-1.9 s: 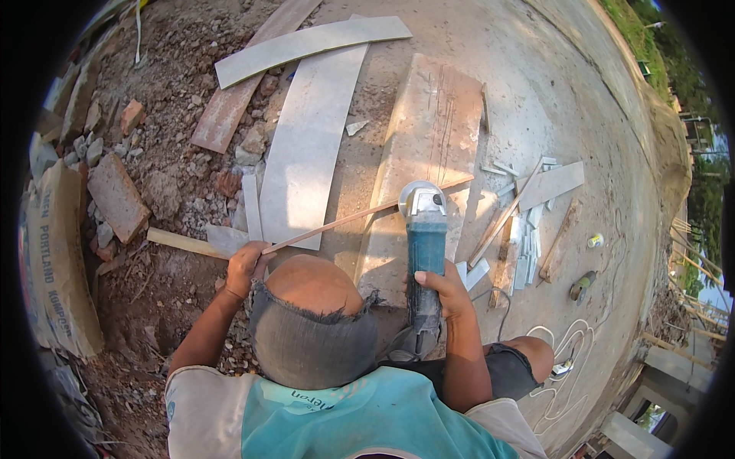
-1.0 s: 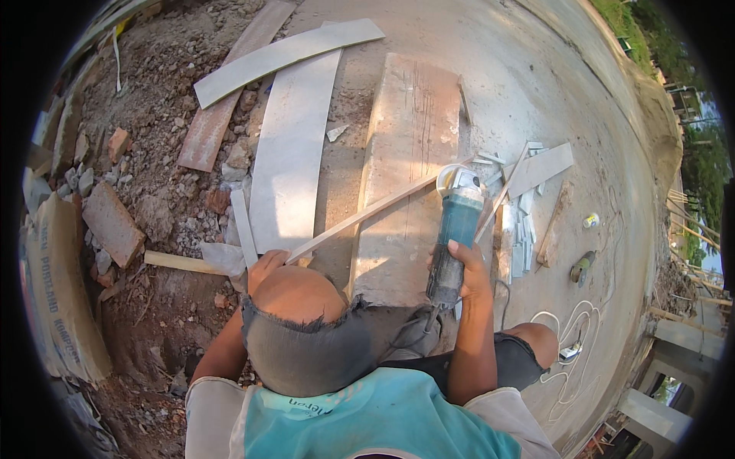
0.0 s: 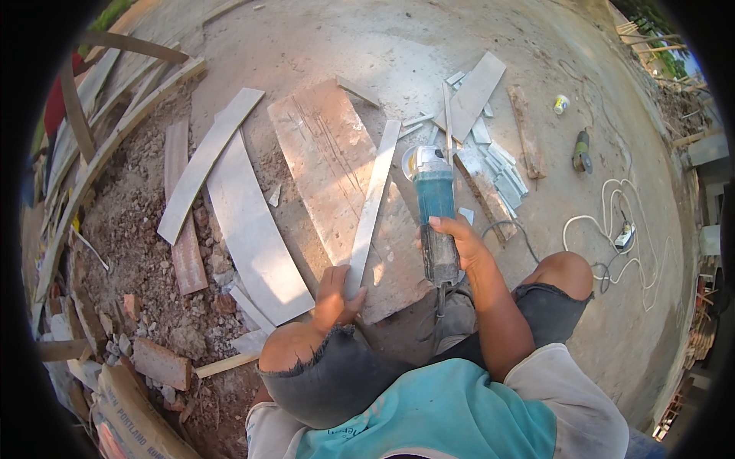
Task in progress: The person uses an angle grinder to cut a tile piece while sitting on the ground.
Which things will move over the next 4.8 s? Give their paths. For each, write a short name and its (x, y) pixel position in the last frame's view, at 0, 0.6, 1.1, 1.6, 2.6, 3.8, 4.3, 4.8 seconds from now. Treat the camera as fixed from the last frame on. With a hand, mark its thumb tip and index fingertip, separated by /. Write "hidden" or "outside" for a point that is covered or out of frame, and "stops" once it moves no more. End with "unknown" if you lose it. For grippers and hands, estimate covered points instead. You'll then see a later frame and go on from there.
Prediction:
teal angle grinder: (436, 209) (401, 234) (396, 230) (402, 219) (402, 209) (391, 239) (402, 215) (426, 200)
narrow tile strip: (373, 202) (350, 228) (346, 230) (340, 239) (339, 237) (335, 242) (337, 248) (265, 261)
left hand: (364, 291)/(349, 268) (328, 304)/(329, 296) (323, 312)/(326, 306) (321, 332)/(323, 319) (319, 336)/(320, 325) (328, 329)/(328, 318) (327, 352)/(320, 334) (303, 340)/(285, 330)
right hand: (432, 220)/(424, 220) (402, 253)/(396, 249) (397, 250)/(395, 247) (400, 236)/(397, 234) (400, 224)/(396, 227) (392, 258)/(389, 254) (402, 227)/(398, 230) (428, 200)/(416, 214)

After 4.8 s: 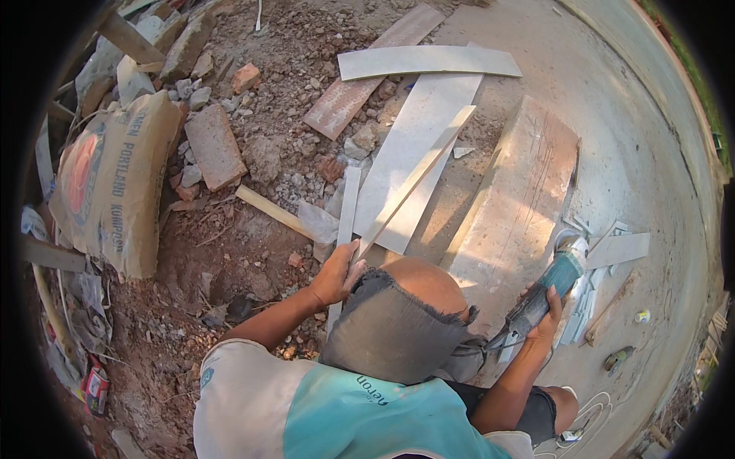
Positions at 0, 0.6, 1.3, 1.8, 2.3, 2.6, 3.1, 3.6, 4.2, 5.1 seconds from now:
teal angle grinder: (551, 285) (543, 284) (542, 257) (588, 256) (608, 288) (607, 293) (604, 293) (609, 295) (609, 296) (588, 275)
narrow tile strip: (411, 184) (414, 142) stops
notched tile strip: (346, 227) (346, 227) (346, 227) (346, 227) (346, 227) (341, 260) (330, 236) (442, 56) (539, 180) (537, 195)
left hand: (363, 266)/(358, 243) (389, 214)/(378, 192) (563, 266)/(543, 248) (598, 269)/(585, 248) (385, 176)/(366, 167) (344, 282)/(329, 274) (329, 273)/(326, 270) (445, 2)/(441, 3) (549, 145)/(546, 144) (521, 216)/(514, 198)
right hand: (554, 286)/(535, 283) (539, 290)/(523, 287) (514, 270)/(526, 267) (558, 276)/(562, 266) (598, 291)/(591, 287) (598, 295)/(587, 294) (594, 298)/(587, 294) (598, 300)/(594, 294) (594, 300)/(594, 298) (570, 281)/(573, 282)

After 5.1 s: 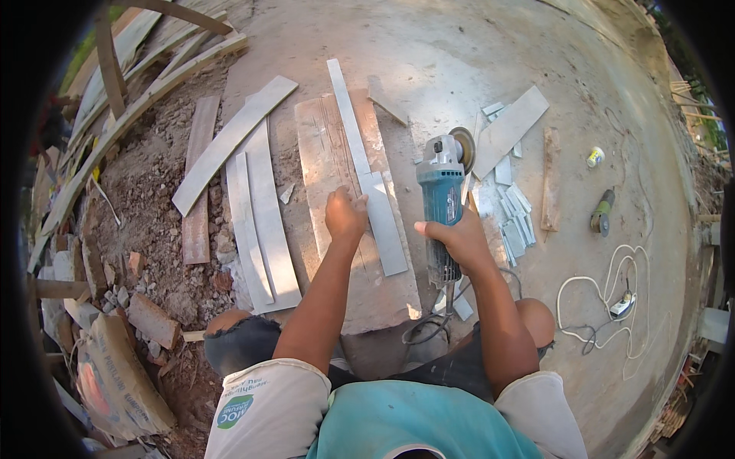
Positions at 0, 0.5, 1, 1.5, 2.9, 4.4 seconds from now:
teal angle grinder: (443, 204) (443, 205) (405, 192) (357, 176) stops
notched tile strip: (364, 172) (361, 155) (360, 149) (349, 106) (347, 108) hidden
left hand: (366, 200)/(350, 191) (402, 246)/(369, 227) (376, 231)/(362, 206) (366, 240)/(356, 206) (378, 243)/(361, 213) unknown
right hand: (423, 228)/(435, 222) (420, 226)/(434, 222) (385, 214)/(401, 211) (344, 204)/(368, 191) (344, 197)/(371, 190) (347, 197)/(368, 191)

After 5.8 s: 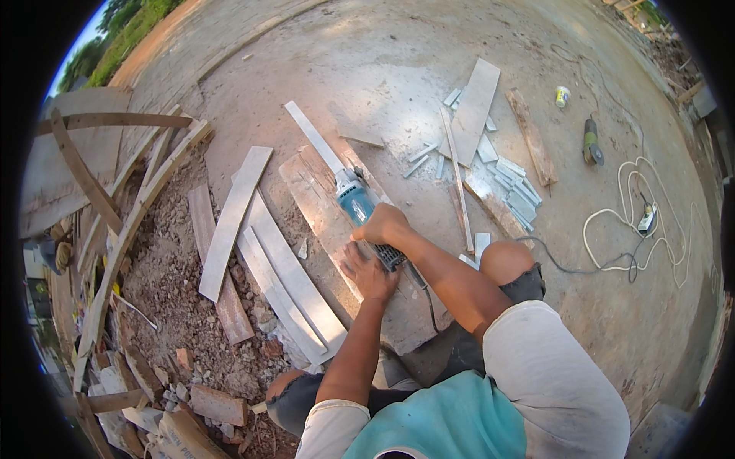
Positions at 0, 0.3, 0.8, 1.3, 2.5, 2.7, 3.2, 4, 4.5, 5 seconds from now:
teal angle grinder: (361, 209) (362, 216) (363, 215) (366, 219) (372, 226) (373, 227) (375, 227) (379, 233) (380, 236) (382, 238)
notched tile strip: (326, 154) (327, 159) (327, 157) (329, 158) (333, 163) (334, 164) (335, 164) (338, 168) stops
right hand: (357, 238)/(378, 224) (358, 245)/(377, 231) (359, 244)/(381, 232) (362, 249)/(381, 232) (368, 256)/(389, 244) (369, 257)/(390, 246) (371, 258)/(392, 247) (378, 264)/(394, 251) (378, 268)/(397, 254) (381, 271)/(398, 258)

